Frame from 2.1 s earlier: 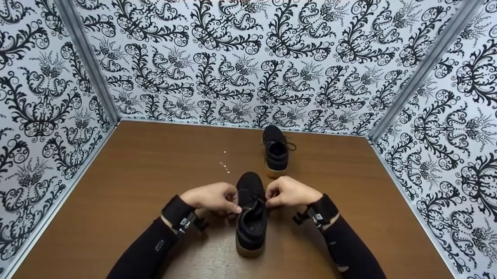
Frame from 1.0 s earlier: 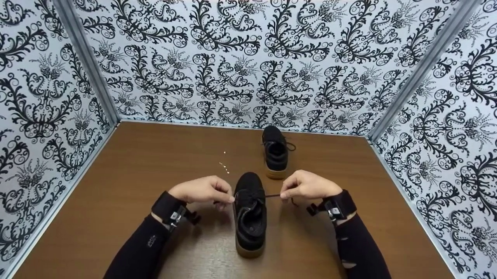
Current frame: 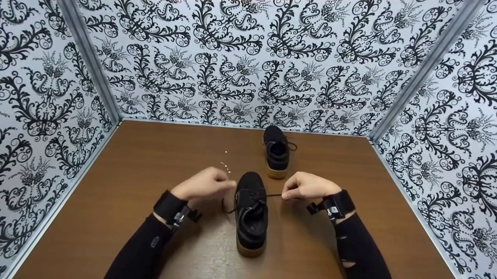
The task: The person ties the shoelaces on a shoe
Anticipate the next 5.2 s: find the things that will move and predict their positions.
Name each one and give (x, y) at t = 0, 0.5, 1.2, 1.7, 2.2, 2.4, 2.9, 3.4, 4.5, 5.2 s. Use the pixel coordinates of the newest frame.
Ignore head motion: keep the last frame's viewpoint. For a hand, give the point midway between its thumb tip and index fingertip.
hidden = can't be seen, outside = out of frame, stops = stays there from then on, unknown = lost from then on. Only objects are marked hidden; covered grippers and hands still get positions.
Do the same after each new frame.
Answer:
left hand: (234, 197) (240, 210) (245, 182) (246, 182) (244, 186) (245, 186) (254, 186) (258, 187) (256, 175) (241, 172)
right hand: (285, 200) (284, 200) (282, 196) (284, 192) (289, 198) (288, 198) (280, 181) (276, 176) (275, 169) (275, 169)

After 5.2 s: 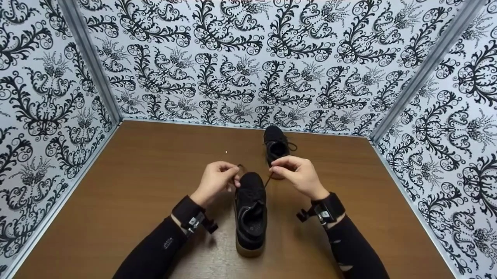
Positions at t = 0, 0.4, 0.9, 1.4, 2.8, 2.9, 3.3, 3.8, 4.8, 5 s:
black shoelace: (254, 196) (253, 196) (253, 196) (248, 194) (245, 196) (245, 196) (243, 193) stops
left hand: (241, 172) (240, 192) (241, 192) (241, 192) (240, 189) (240, 189) (234, 186) (232, 186) (230, 196) (229, 196)
right hand: (275, 169) (275, 169) (270, 167) (245, 165) (249, 205) (249, 204) (250, 203) stops

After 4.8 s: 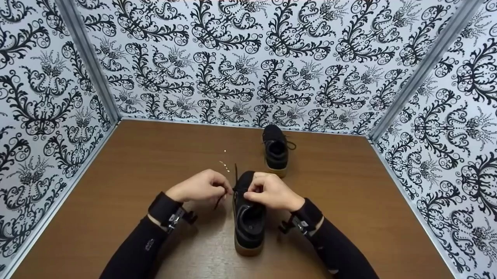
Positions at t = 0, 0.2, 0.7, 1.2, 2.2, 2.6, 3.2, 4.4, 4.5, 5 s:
black shoelace: (240, 192) (240, 192) (240, 192) (240, 192) (243, 198) stops
left hand: (228, 195) (227, 195) (228, 199) (231, 199) (236, 208) (241, 213) (244, 213) (239, 199) stops

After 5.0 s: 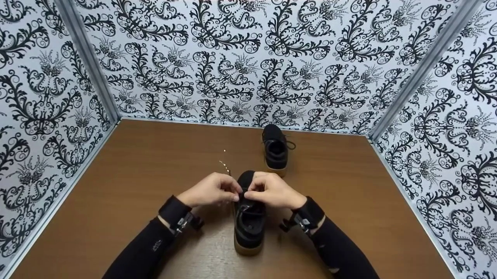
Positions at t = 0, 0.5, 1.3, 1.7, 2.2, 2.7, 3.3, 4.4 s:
black shoelace: (244, 200) (245, 199) (249, 202) (249, 206) (250, 206) (253, 204) stops
left hand: (242, 199) (243, 199) (245, 200) (247, 202) (250, 203) (250, 203) (248, 204) (249, 208)
right hand: (248, 198) (251, 196) (257, 203) (255, 216) (259, 214) (268, 211) (280, 206) (273, 206)

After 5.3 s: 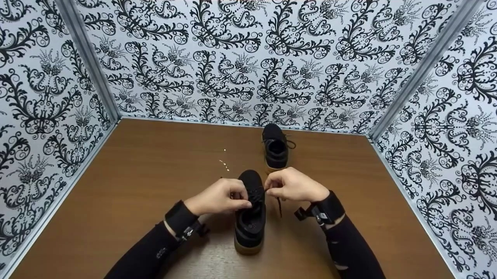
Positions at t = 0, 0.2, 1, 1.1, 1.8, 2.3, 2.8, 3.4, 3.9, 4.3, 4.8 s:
right hand: (268, 195) (267, 193) (263, 192) (262, 193) (261, 195) (260, 191) (258, 193) (257, 192) (255, 194) (257, 197) (259, 200)

